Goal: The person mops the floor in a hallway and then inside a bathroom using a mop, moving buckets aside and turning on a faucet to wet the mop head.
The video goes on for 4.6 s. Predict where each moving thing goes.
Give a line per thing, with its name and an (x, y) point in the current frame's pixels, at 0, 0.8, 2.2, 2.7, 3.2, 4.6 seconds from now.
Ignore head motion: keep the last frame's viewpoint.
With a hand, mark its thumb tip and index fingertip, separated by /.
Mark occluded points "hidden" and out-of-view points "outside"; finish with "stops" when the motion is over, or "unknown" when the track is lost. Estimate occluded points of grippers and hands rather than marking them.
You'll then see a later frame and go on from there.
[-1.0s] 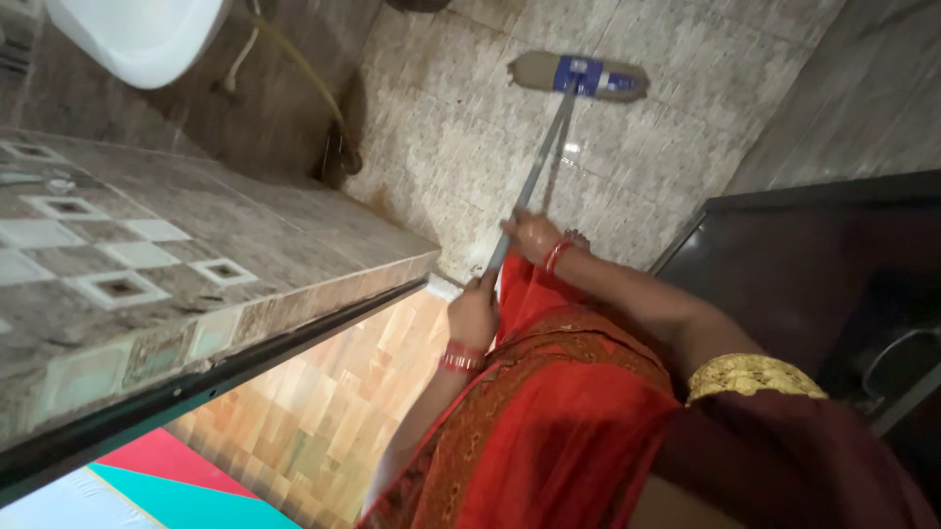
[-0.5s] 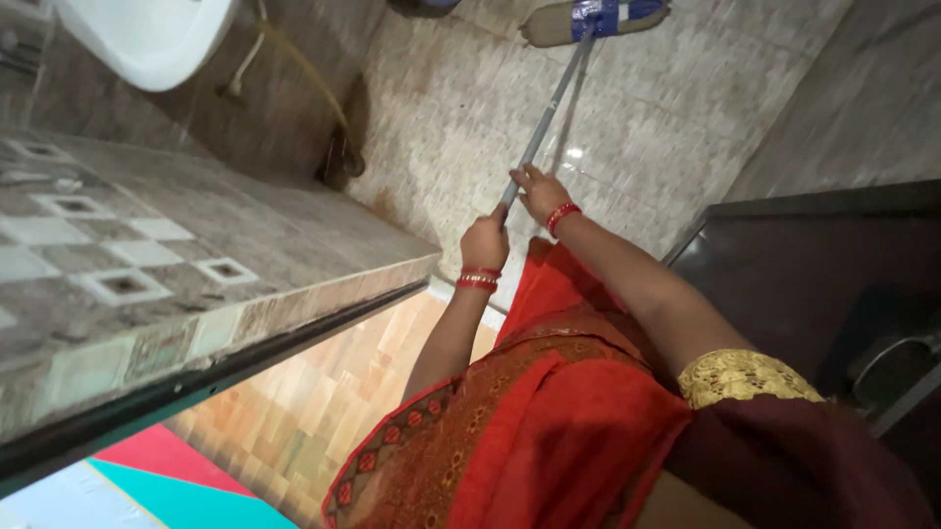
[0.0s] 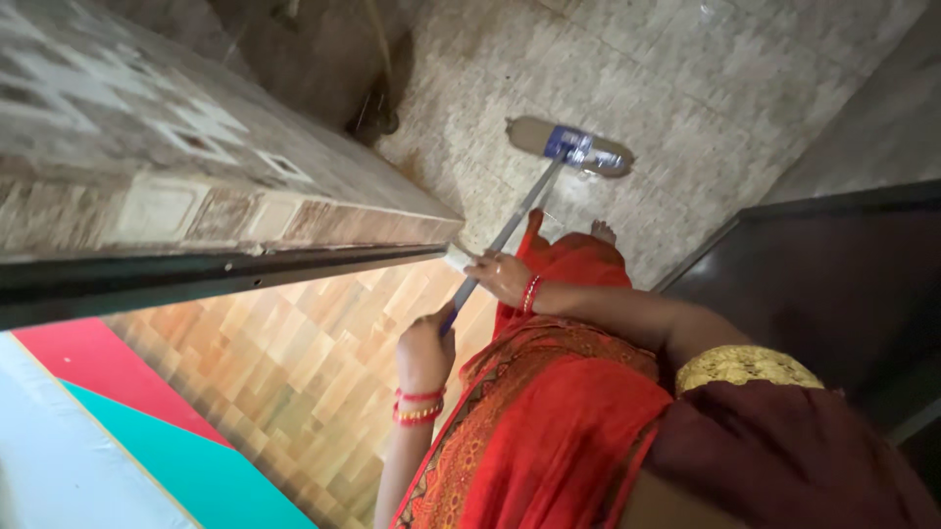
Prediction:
sponge mop with blue head and gray handle: (526, 206) (564, 89) (570, 109) (585, 107) (552, 197) (584, 178)
left hand: (450, 329)/(454, 303) (551, 197)/(549, 183) (530, 226)/(527, 210) (535, 240)/(539, 217) (459, 333)/(462, 308) (470, 295)/(488, 274)
right hand: (482, 278)/(471, 270) (561, 167)/(545, 151) (543, 192)/(532, 172) (556, 198)/(547, 180) (489, 294)/(484, 278) (501, 266)/(500, 244)

